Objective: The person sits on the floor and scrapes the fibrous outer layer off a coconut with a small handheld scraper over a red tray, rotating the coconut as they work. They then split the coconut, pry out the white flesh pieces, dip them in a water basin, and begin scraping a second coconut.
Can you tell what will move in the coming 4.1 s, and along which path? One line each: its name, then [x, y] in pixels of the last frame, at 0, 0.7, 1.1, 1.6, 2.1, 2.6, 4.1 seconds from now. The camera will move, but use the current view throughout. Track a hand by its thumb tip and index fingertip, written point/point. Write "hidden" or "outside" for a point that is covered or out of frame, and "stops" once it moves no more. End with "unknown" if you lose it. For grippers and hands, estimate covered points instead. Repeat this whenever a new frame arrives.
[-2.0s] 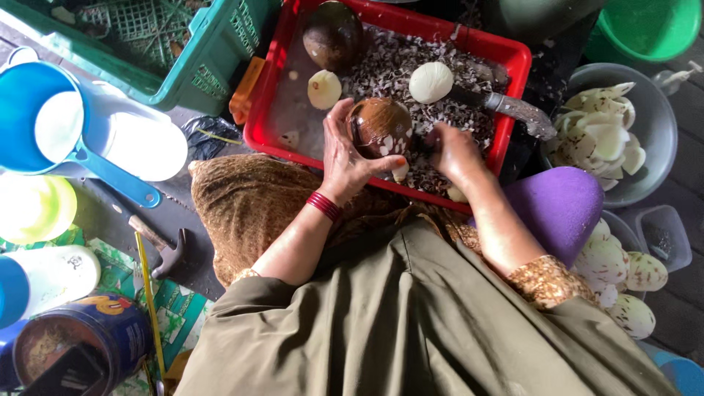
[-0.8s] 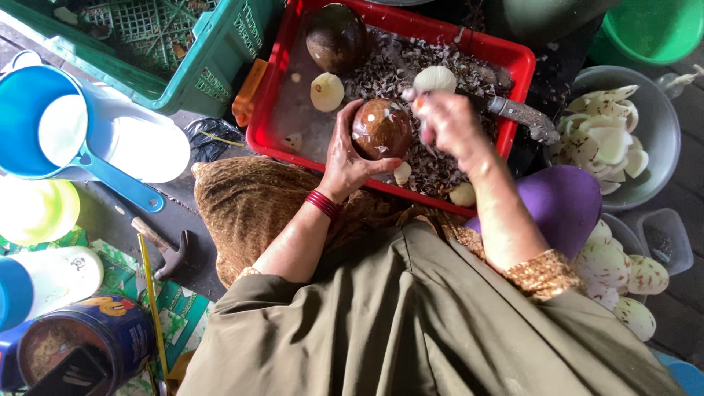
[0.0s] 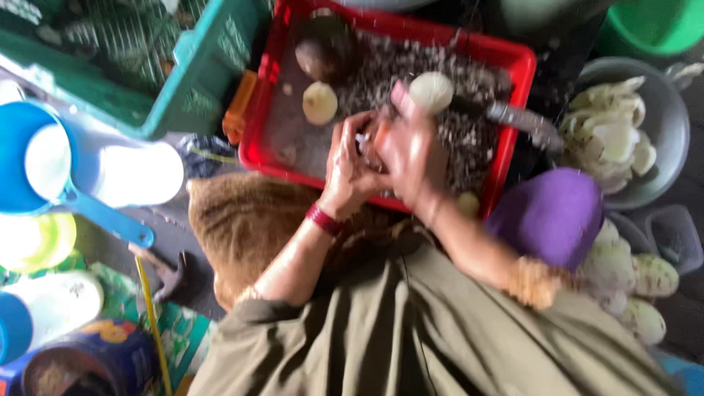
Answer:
small dark handheld scraper: [377, 130] [342, 150] [346, 143] [351, 133] [356, 124] hidden [367, 88]
left hand: [398, 171]/[370, 116] [397, 164]/[369, 109] [399, 174]/[386, 121] [399, 176]/[378, 115] [403, 174]/[385, 115] [399, 172]/[381, 105] [402, 176]/[368, 105]
right hand: [373, 133]/[377, 103] [374, 139]/[397, 98] [379, 124]/[389, 99] [381, 123]/[397, 82] [375, 133]/[377, 91] [379, 106]/[385, 77] [385, 104]/[385, 93]

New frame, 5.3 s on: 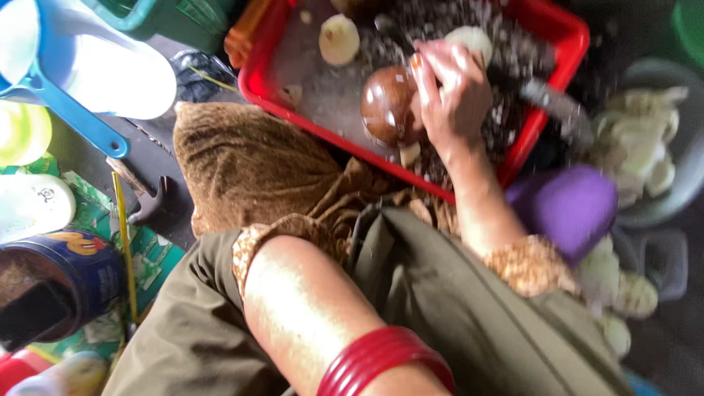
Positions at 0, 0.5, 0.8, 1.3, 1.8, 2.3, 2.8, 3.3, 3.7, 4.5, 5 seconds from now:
brown shelled coconut: [394, 106] [394, 117] [394, 118] [395, 120] [396, 120] [397, 118] [398, 119] [394, 123] [386, 127] [395, 136] [387, 139]
small dark handheld scraper: [397, 36] [398, 51] [396, 50] [410, 46] [406, 49] [405, 47] [408, 49] [400, 51] [395, 53] [388, 70] [383, 75]
right hand: [418, 60]/[420, 50] [419, 71]/[421, 62] [418, 71]/[422, 63] [426, 73]/[430, 66] [425, 72]/[428, 63] [425, 71]/[428, 64] [425, 70]/[428, 61] [419, 73]/[424, 68] [414, 79]/[420, 72] [407, 92]/[413, 84] [400, 98]/[406, 87]

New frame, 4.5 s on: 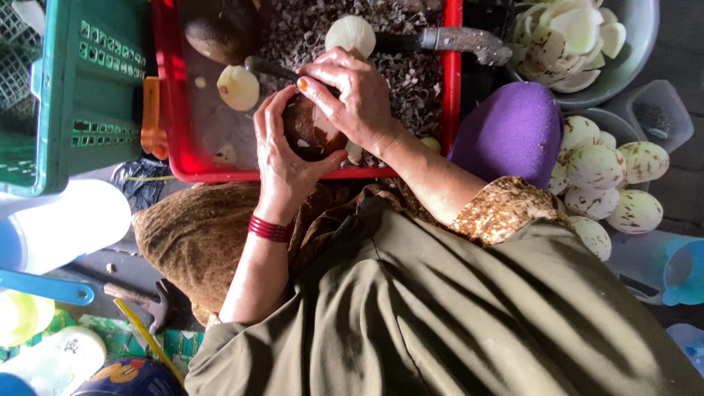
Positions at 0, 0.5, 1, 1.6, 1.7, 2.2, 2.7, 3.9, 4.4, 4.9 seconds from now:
brown shelled coconut: [313, 124] [307, 131] [315, 123] [319, 123] [321, 118] [309, 122] [317, 111] [320, 111] [319, 104] [310, 122]
small dark handheld scraper: [275, 70] [271, 77] [278, 71] [283, 68] [304, 57] [273, 121] [310, 36] [301, 52] [316, 30] [275, 114]
left hand: [342, 153]/[289, 91] [339, 161]/[279, 91] [346, 153]/[285, 86] [349, 151]/[292, 85] [351, 149]/[291, 82] [343, 123]/[288, 73] [347, 135]/[291, 82] [345, 131]/[301, 77] [354, 135]/[296, 67] [347, 119]/[304, 67]
right hand: [302, 81]/[306, 70] [297, 89]/[299, 76] [308, 82]/[309, 71] [317, 80]/[319, 77] [324, 78]/[319, 82] [298, 114]/[302, 85] [323, 69]/[311, 62] [290, 65]/[295, 39] [335, 70]/[324, 58] [305, 98]/[307, 76]

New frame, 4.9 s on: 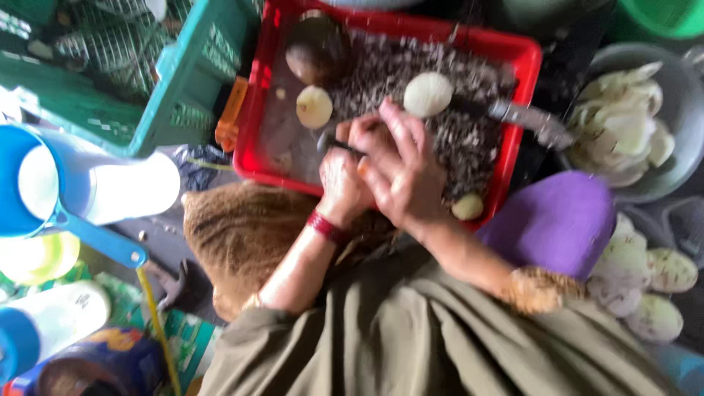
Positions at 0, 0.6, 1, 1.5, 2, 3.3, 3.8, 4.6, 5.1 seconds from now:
brown shelled coconut: [368, 160] [384, 147] [381, 144] [378, 149] [380, 140] [382, 137] [373, 149] [381, 138] [377, 142]
small dark handheld scraper: [343, 146] [391, 85] [383, 85] hidden hidden [395, 83] [345, 138] [378, 77] [376, 78]
left hand: [402, 165]/[378, 112] [399, 186]/[380, 111] [404, 180]/[372, 116] [399, 177]/[378, 113] [400, 173]/[374, 104] [402, 172]/[370, 99] [403, 162]/[377, 106] [405, 174]/[375, 106] [400, 160]/[371, 109]
right hand: [375, 140]/[381, 121] [402, 109]/[386, 107] [395, 107]/[394, 94] [383, 125]/[393, 95] [403, 125]/[396, 111] [404, 122]/[395, 111] [375, 134]/[381, 110] [395, 115]/[389, 110] [386, 111]/[389, 91]

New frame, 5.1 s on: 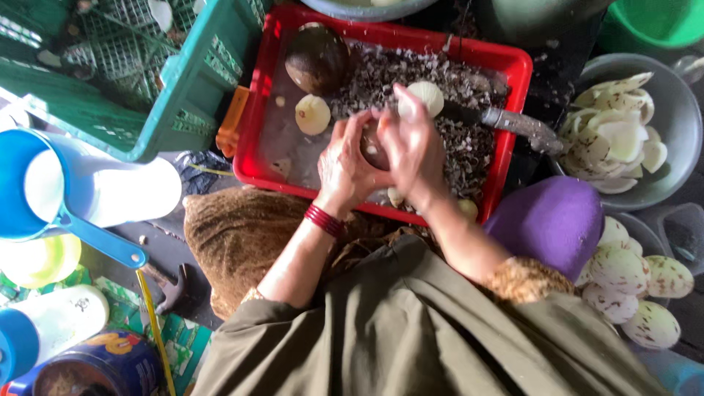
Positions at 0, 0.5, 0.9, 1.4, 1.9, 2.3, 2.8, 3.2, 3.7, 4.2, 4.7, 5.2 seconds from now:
small dark handheld scraper: [375, 84] [373, 85] [375, 84] [378, 83] [378, 93] [382, 89] [388, 84] [387, 86] [399, 83] [409, 79] [375, 148] [360, 146]
left hand: [398, 164]/[370, 114] [400, 174]/[370, 117] [399, 174]/[381, 109] [399, 174]/[374, 119] [398, 171]/[379, 117] [396, 177]/[385, 111] [398, 172]/[374, 115] [399, 180]/[378, 119] [396, 176]/[380, 118] [399, 181]/[380, 109] [403, 179]/[373, 121] [399, 180]/[375, 116]
right hand: [384, 116]/[387, 96] [376, 101]/[374, 92] [396, 100]/[391, 96] [384, 105]/[377, 103] [386, 113]/[382, 107] [404, 105]/[394, 110] [392, 107]/[380, 112] [389, 107]/[379, 111] [386, 119]/[380, 117] [409, 119]/[398, 114] [395, 153]/[391, 141] [392, 143]/[385, 133]

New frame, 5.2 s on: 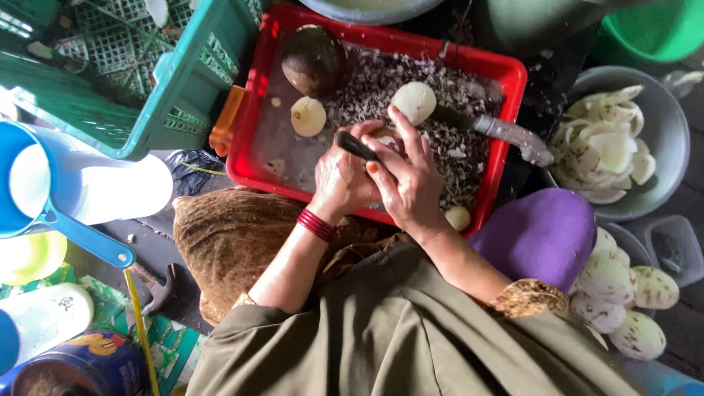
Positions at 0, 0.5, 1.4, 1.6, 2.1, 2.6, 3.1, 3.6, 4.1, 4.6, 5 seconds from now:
small dark handheld scraper: [357, 146] [374, 126] [397, 96] [406, 94] [403, 96] [400, 97] [397, 99] [408, 90] [360, 137] [387, 100] [394, 109]
large round white coconut sprout: [414, 102] [414, 102] [414, 102] [414, 102] [414, 102] [414, 102] [415, 90] [422, 61] stops
left hand: [396, 182]/[373, 118] [396, 179]/[373, 117] [391, 180]/[382, 113] [402, 178]/[379, 106] [393, 157]/[376, 118] [392, 171]/[376, 120] [389, 177]/[381, 113] [398, 183]/[379, 116] [396, 177]/[371, 122] [397, 188]/[378, 129] [393, 190]/[388, 129]
right hand: [389, 144]/[383, 135] [389, 125]/[382, 128] [404, 112]/[395, 110] [403, 125]/[395, 121] [392, 131]/[387, 132] [390, 117]/[390, 121] [414, 101]/[399, 104] [411, 111]/[392, 109] [384, 140]/[380, 127] [385, 132]/[379, 126] [398, 129]/[391, 122]

